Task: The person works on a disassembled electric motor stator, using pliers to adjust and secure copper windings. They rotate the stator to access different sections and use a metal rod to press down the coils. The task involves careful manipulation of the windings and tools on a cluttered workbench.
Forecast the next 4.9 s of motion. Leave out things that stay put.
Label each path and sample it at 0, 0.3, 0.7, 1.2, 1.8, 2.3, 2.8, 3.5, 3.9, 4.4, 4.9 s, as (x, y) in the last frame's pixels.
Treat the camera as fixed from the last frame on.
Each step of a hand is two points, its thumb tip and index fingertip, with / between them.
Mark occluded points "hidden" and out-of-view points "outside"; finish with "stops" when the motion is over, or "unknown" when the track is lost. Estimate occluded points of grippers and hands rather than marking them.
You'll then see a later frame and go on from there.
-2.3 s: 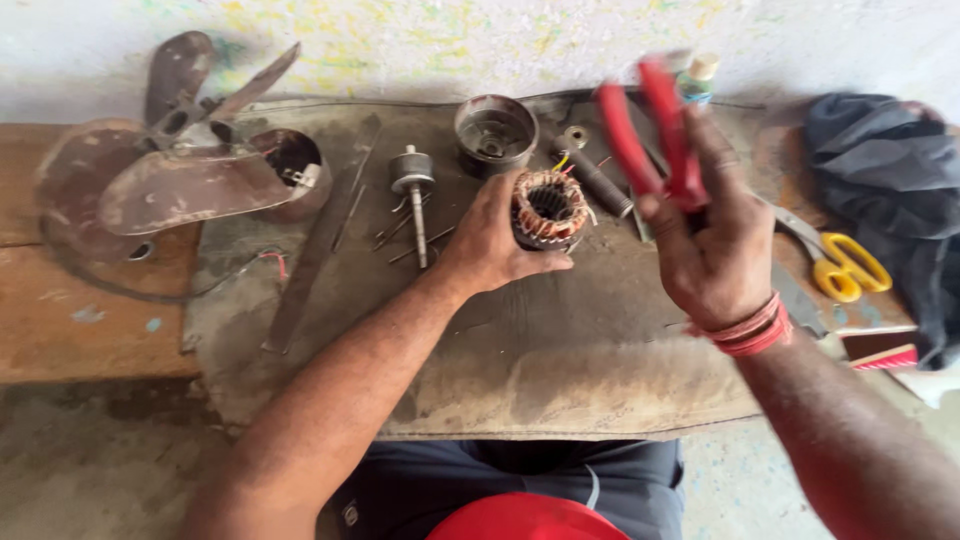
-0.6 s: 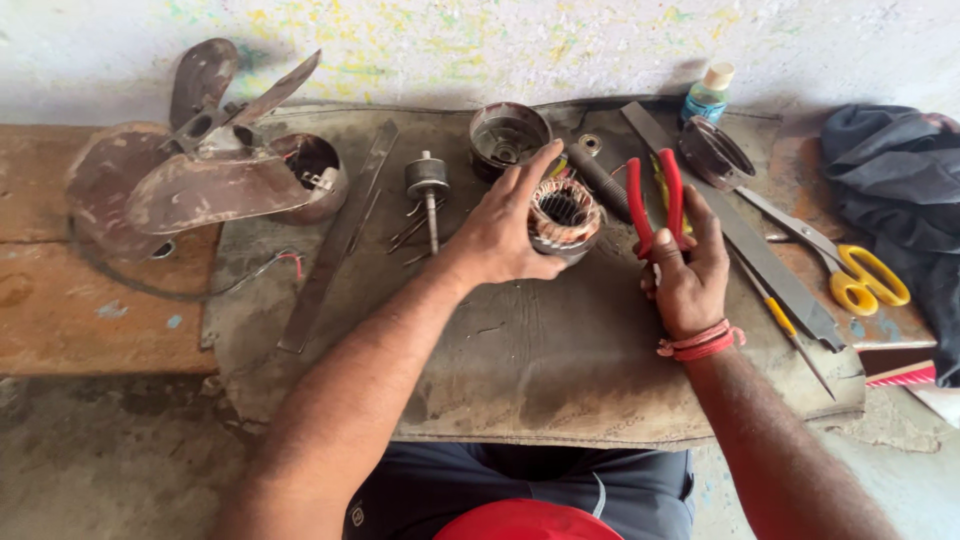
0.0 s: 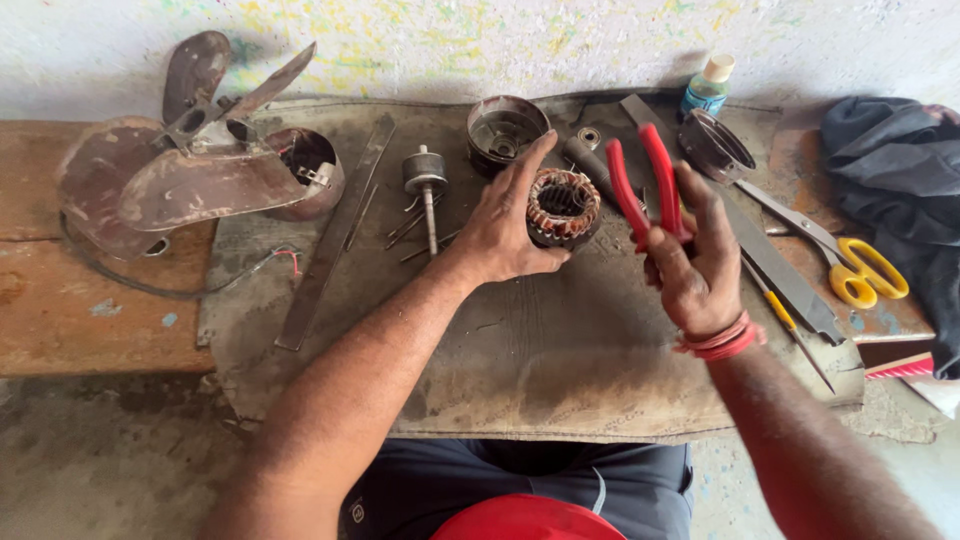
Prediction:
red-handled cutting pliers: (651, 202) (764, 123) (634, 180) (660, 132) (676, 142) (610, 210) (582, 225) (639, 192) (697, 149) (646, 145) (607, 177)
left hand: (569, 262)/(543, 141) (581, 269)/(528, 151) (576, 266)/(537, 169) stops
right hand: (657, 231)/(685, 166) (732, 170)/(795, 89) (648, 209)/(618, 161) (666, 180)/(685, 115) (682, 199)/(712, 133) (620, 252)/(616, 179) (606, 268)/(607, 192) (648, 239)/(653, 178) (706, 181)/(753, 108) (648, 197)/(658, 131) (620, 221)/(615, 148)

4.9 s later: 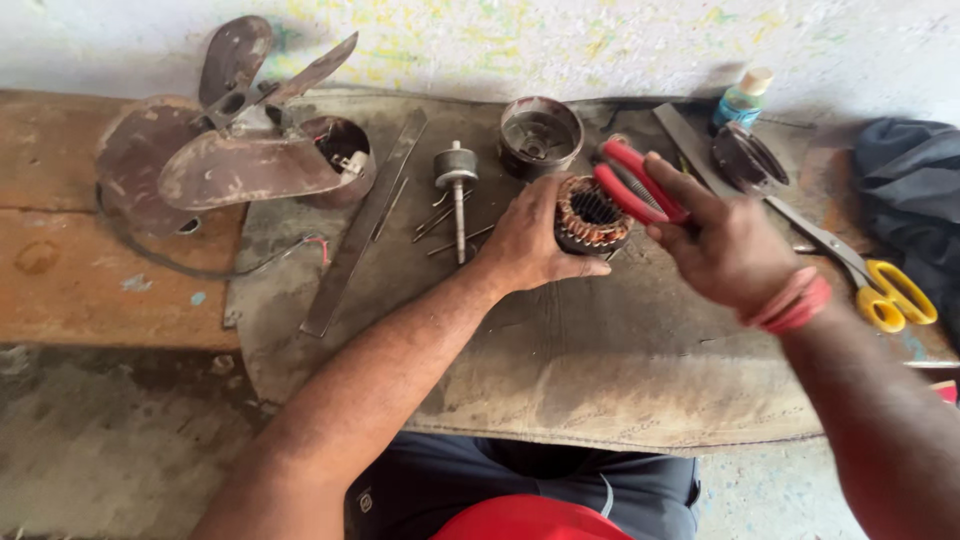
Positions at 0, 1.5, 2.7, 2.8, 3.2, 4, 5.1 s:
red-handled cutting pliers: (642, 187) (675, 182) (654, 221) (619, 229) (627, 241) (637, 207) (692, 144)
right hand: (652, 232)/(652, 159) (675, 230)/(686, 166) (648, 266)/(686, 196) (630, 280)/(653, 208) (624, 290)/(635, 212) (676, 230)/(691, 171) (670, 194)/(698, 125)

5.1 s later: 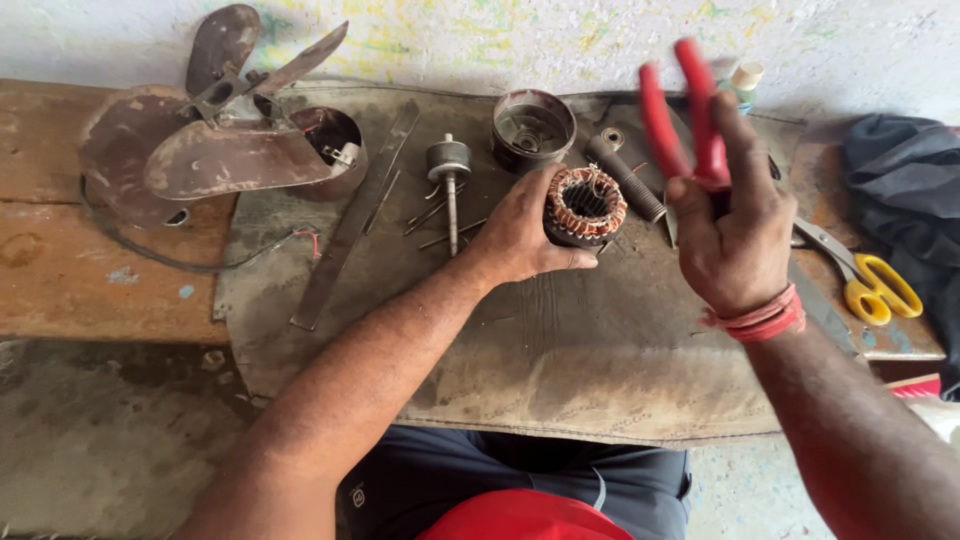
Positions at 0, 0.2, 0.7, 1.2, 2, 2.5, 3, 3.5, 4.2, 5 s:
motor stator with copper windings: (585, 207) (586, 209) (583, 207) (589, 206) (576, 231) (588, 236) (584, 230) (581, 242) (589, 238) (585, 232)
red-handled cutting pliers: (690, 135) (648, 161) (604, 185) (667, 201) (674, 211) (694, 218) stops
left hand: (594, 266)/(564, 164) (596, 266)/(552, 138) (595, 264)/(536, 129) (598, 265)/(552, 131) (577, 191)/(573, 191) (616, 193)/(601, 191) (608, 189)/(603, 184) (609, 188)/(600, 190) (602, 208)/(586, 181) (587, 200)/(571, 189)
right hand: (667, 186)/(696, 116) (648, 197)/(651, 131) (612, 222)/(609, 144) (672, 237)/(697, 177) (685, 230)/(694, 210) (639, 198)/(621, 201) (640, 197)/(624, 189) (639, 202)/(628, 196) stops

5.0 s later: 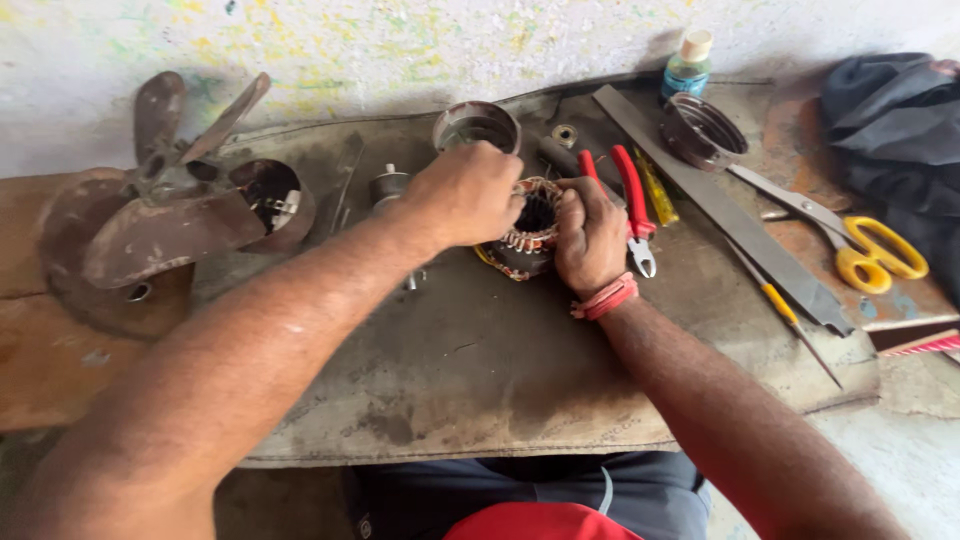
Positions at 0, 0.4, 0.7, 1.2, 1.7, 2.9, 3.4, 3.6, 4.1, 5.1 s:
red-handled cutting pliers: (627, 204) (627, 204) (627, 204) (627, 204) (624, 209) (660, 222) (655, 198) (650, 181) (613, 177) (656, 226)
left hand: (521, 199)/(504, 190) (538, 194)/(531, 195) (516, 199)/(506, 188) (537, 194)/(541, 187) (551, 182)/(536, 177) (527, 201)/(524, 197) (541, 174)/(536, 177) (544, 173)/(540, 175) (544, 172)/(532, 178) (393, 96)/(410, 60)
right hand: (575, 192)/(564, 187) (573, 192)/(559, 188) (573, 196)/(563, 190) (568, 196)/(561, 191) (627, 255)/(651, 228) (619, 241)/(650, 209) (642, 237)/(643, 222) (669, 208)/(673, 179) (643, 199)/(641, 175) (649, 266)/(672, 234)

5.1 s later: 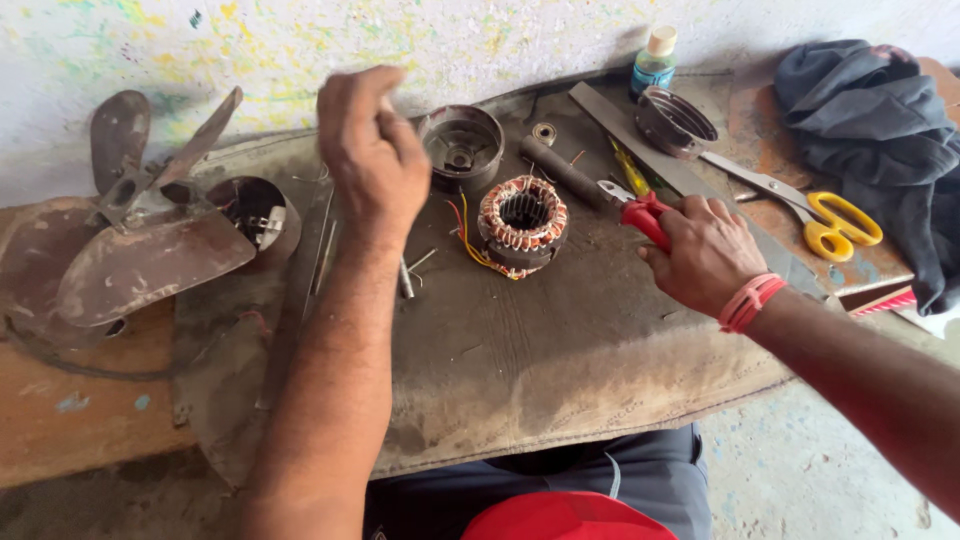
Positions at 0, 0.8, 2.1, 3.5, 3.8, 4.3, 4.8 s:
red-handled cutting pliers: (646, 216) (668, 231) (668, 231) (668, 231) (651, 222) (665, 252) (616, 224)
left hand: (390, 103)/(405, 66) (528, 210)/(498, 198) (543, 246)/(540, 240) (512, 249)/(519, 238) (544, 286)/(480, 179) (578, 319)/(566, 220) (625, 325)/(609, 228)
right hand: (643, 254)/(661, 223) (523, 288)/(568, 184) (542, 270)/(564, 189) (536, 287)/(535, 235) (625, 253)/(660, 205) (679, 281)/(688, 264) (612, 250)/(596, 240)

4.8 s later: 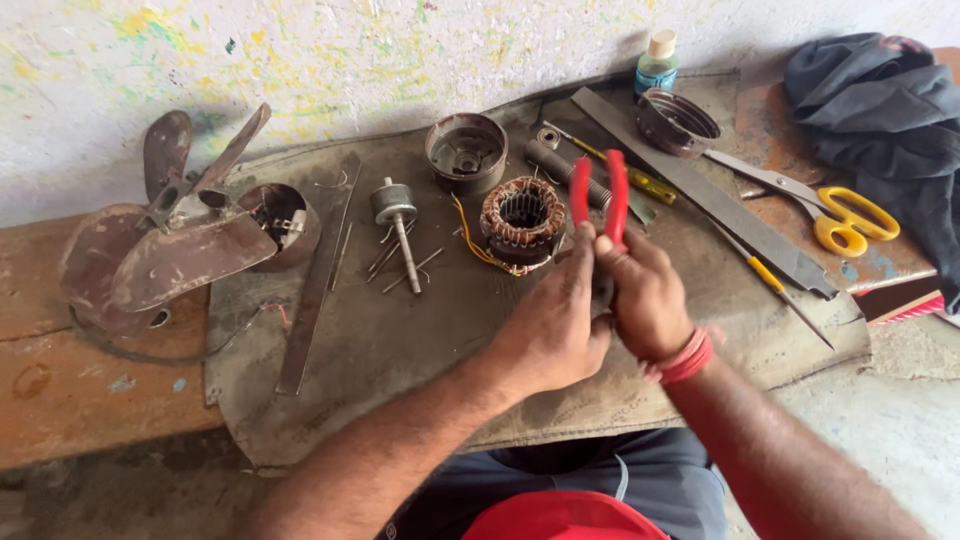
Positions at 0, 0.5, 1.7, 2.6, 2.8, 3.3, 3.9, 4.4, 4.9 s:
red-handled cutting pliers: (600, 218) (620, 209) (584, 174) (614, 165) (591, 191) (591, 194) (604, 181) (631, 171) (596, 167)
left hand: (611, 314)/(589, 220) (558, 250)/(515, 152) (559, 193)/(527, 172) (557, 193)/(517, 175) (557, 192)/(521, 175) (556, 192)/(521, 175) (520, 196)/(529, 174) (545, 195)/(524, 169) (542, 194)/(518, 162)
right hand: (601, 244)/(589, 236) (624, 230)/(616, 209) (614, 189)/(603, 165) (621, 197)/(614, 181) (600, 220)/(605, 197) (597, 223)/(598, 219) (614, 206)/(601, 199) (630, 202)/(640, 164) (617, 197)/(615, 166)

